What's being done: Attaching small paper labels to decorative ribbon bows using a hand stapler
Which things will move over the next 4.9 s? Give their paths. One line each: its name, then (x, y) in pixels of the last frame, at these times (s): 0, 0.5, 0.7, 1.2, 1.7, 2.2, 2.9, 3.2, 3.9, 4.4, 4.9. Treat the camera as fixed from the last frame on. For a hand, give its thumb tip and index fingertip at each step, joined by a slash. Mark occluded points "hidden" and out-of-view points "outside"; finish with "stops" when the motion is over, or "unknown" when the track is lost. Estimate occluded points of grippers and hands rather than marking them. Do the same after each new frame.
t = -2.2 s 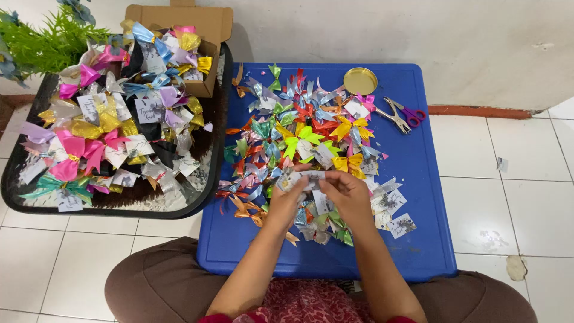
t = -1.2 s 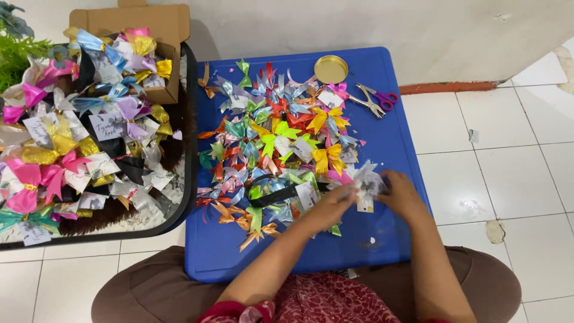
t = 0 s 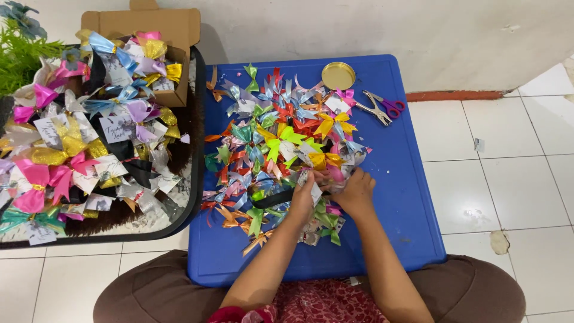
stack of small paper labels: (303, 179) (301, 179) (300, 178) (306, 173) (281, 171) (286, 184) (286, 179) (290, 185) (271, 183) (286, 184) (281, 185)
bunch of loose paper labels: (342, 175) (340, 176) (346, 173) (375, 168) (338, 164) (318, 178) (310, 177) (314, 191) (315, 184) (319, 194) (311, 201)
left hand: (309, 171)/(320, 176) (308, 168)/(319, 173) (307, 170)/(319, 174) (318, 163)/(325, 169) (296, 164)/(300, 160) (308, 182)/(305, 178) (296, 178)/(295, 172) (302, 185)/(298, 174) (273, 168)/(277, 169) (293, 169)/(305, 173) (281, 170)/(296, 175)
right hand: (328, 196)/(355, 172) (328, 186)/(343, 177) (337, 184)/(352, 167) (371, 184)/(388, 156) (333, 180)/(344, 152) (318, 187)/(326, 160) (316, 181)/(318, 167) (305, 188)/(303, 176) (313, 187)/(320, 167) (303, 191)/(306, 181) (295, 195)/(291, 192)

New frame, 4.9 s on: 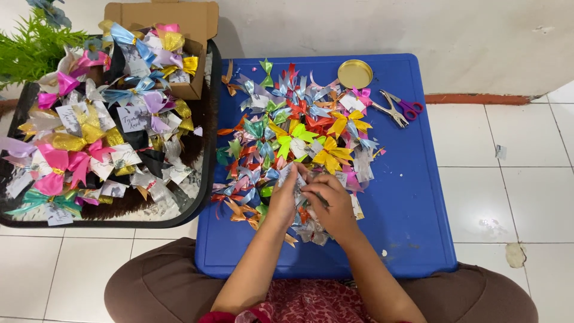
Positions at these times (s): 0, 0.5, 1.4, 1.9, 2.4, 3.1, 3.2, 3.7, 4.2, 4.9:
stack of small paper labels: (291, 180) (285, 181) (276, 184) (284, 190) (289, 193) (293, 182) (295, 182) (298, 182) (298, 183) (296, 196)
bunch of loose paper labels: (320, 197) (319, 198) (320, 201) (320, 202) (319, 198) (332, 192) (334, 192) (332, 200) (330, 202) (328, 206)
left hand: (292, 165)/(306, 171) (276, 166)/(293, 170) (262, 170)/(279, 170) (277, 177)/(296, 176) (294, 186)/(307, 179) (311, 183)/(302, 168) (313, 185)/(301, 171) (312, 188)/(306, 178) (311, 187)/(306, 176) (314, 189)/(314, 185)
right hand: (305, 191)/(301, 188) (305, 191)/(304, 189) (307, 194)/(306, 193) (304, 196)/(303, 190) (307, 193)/(305, 192) (317, 188)/(319, 180) (319, 188)/(322, 180) (320, 192)/(322, 187) (329, 183)/(321, 190) (321, 189)/(321, 192)

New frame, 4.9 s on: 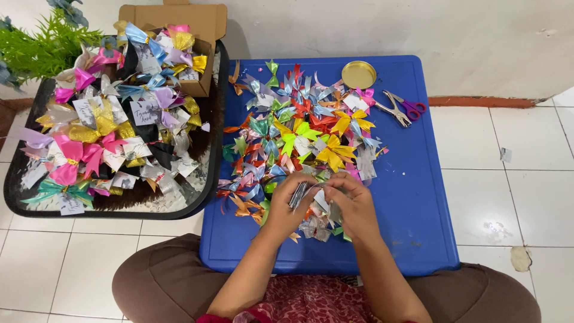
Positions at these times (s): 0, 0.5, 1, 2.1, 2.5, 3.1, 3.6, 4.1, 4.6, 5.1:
stack of small paper labels: (299, 194) (296, 187) (296, 185) (299, 180) (301, 188) (301, 179) (306, 196) (302, 178) (299, 185) (294, 175)
bunch of loose paper labels: (331, 205) (332, 197) (330, 194) (329, 189) (328, 190) (328, 190) (331, 191) (335, 191) (341, 189) (347, 188)
left hand: (317, 187)/(317, 183) (316, 185)/(311, 178) (314, 183)/(306, 175) (313, 180)/(310, 175) (315, 179)/(314, 180) (310, 178)/(309, 180) (316, 187)/(315, 183) (308, 181)/(306, 183) (312, 181)/(309, 182) (301, 176)/(302, 183)
right hand: (324, 188)/(324, 190) (324, 189)/(325, 198) (320, 182)/(319, 179) (316, 182)/(316, 178) (318, 182)/(320, 184) (318, 180)/(317, 179) (320, 184)/(320, 185) (327, 182)/(325, 183) (319, 179)/(318, 177) (338, 176)/(337, 179)

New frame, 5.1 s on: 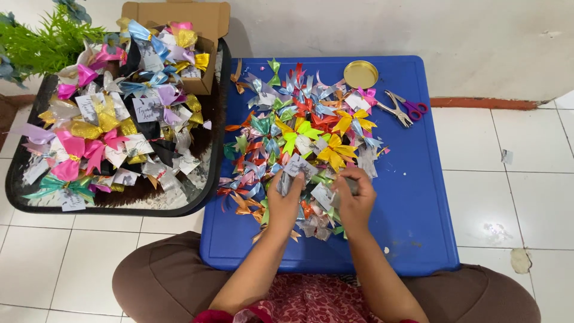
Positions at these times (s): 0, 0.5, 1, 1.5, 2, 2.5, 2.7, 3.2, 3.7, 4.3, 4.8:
stack of small paper labels: (295, 174) (303, 178) (285, 187) (311, 193) (299, 193) (303, 204) (305, 204) (302, 203) (302, 204) (285, 189) (313, 193)
bunch of loose paper labels: (348, 188) (331, 190) hidden hidden hidden hidden hidden hidden hidden hidden hidden
small bunch of white paper tags: hidden hidden hidden hidden hidden hidden hidden hidden (358, 203) (351, 195) (383, 183)
left hand: (302, 176)/(303, 182) (310, 183)/(308, 175) (291, 173)/(296, 174) (314, 191)/(314, 188) (306, 191)/(308, 189) (316, 212)/(317, 194) (318, 209)/(318, 193) (315, 204)/(313, 192) (310, 197)/(307, 196) (293, 182)/(296, 184) (320, 203)/(307, 186)
right hand: (339, 176)/(338, 179) (311, 183)/(311, 189) (318, 182)/(313, 182) (311, 203)/(312, 176) (296, 201)/(298, 172) (301, 224)/(299, 174) (303, 223)/(299, 174) (302, 219)/(295, 183) (298, 217)/(297, 183) (342, 206)/(358, 196) (376, 186)/(385, 178)

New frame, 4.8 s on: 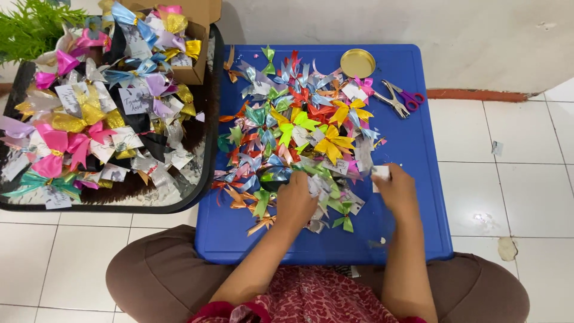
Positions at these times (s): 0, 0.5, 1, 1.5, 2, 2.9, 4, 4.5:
stack of small paper labels: (310, 186) (304, 183) (302, 184) (310, 186) (307, 178) (300, 186) (287, 180) (287, 179)
small bunch of white paper tags: (380, 176) (338, 186) (341, 184) (360, 180) (315, 175) hidden hidden hidden
few printed photo labels: hidden hidden hidden (367, 151) (367, 151) (367, 151) (363, 137) (365, 156)
left hand: (317, 196)/(304, 178) (311, 188)/(299, 182) (311, 184)/(300, 178) (324, 184)/(310, 180) (305, 178)/(309, 173) (312, 187)/(304, 160) (300, 177)/(300, 172) (300, 176)/(300, 172)
right hand: (373, 179)/(382, 171) (326, 200)/(346, 182) (333, 192)/(342, 179) (349, 181)/(363, 164) (307, 192)/(318, 159) (323, 179)/(313, 166) (361, 142)/(362, 128) (364, 156)/(367, 140)

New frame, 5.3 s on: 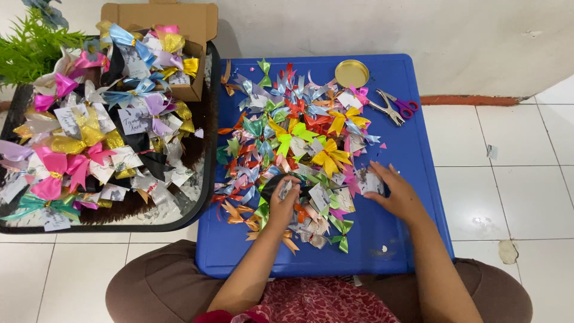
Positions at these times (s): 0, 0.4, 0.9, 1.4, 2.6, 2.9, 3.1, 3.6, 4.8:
stack of small paper labels: (285, 189) (284, 189) (284, 187) (283, 188) (285, 188) (299, 193) (304, 194) (318, 188) (312, 182)
few printed photo labels: (370, 181) (370, 182) (369, 177) (357, 184) (346, 205) (335, 197) (334, 197) hidden (341, 201)
left hand: (298, 186)/(298, 182) (297, 186)/(297, 181) (298, 184)/(298, 180) (296, 184)/(297, 180) (298, 184)/(298, 181) (314, 191)/(310, 187) (324, 199)/(311, 188) (318, 191)/(314, 179) (326, 187)/(316, 173)
right hand: (366, 196)/(371, 163) (388, 180)/(387, 175) (361, 182)/(383, 172) (350, 190)/(364, 178) (341, 207)/(350, 205) (330, 204)/(344, 201) (333, 206)/(343, 199) (321, 216)/(331, 201) (337, 207)/(357, 197)

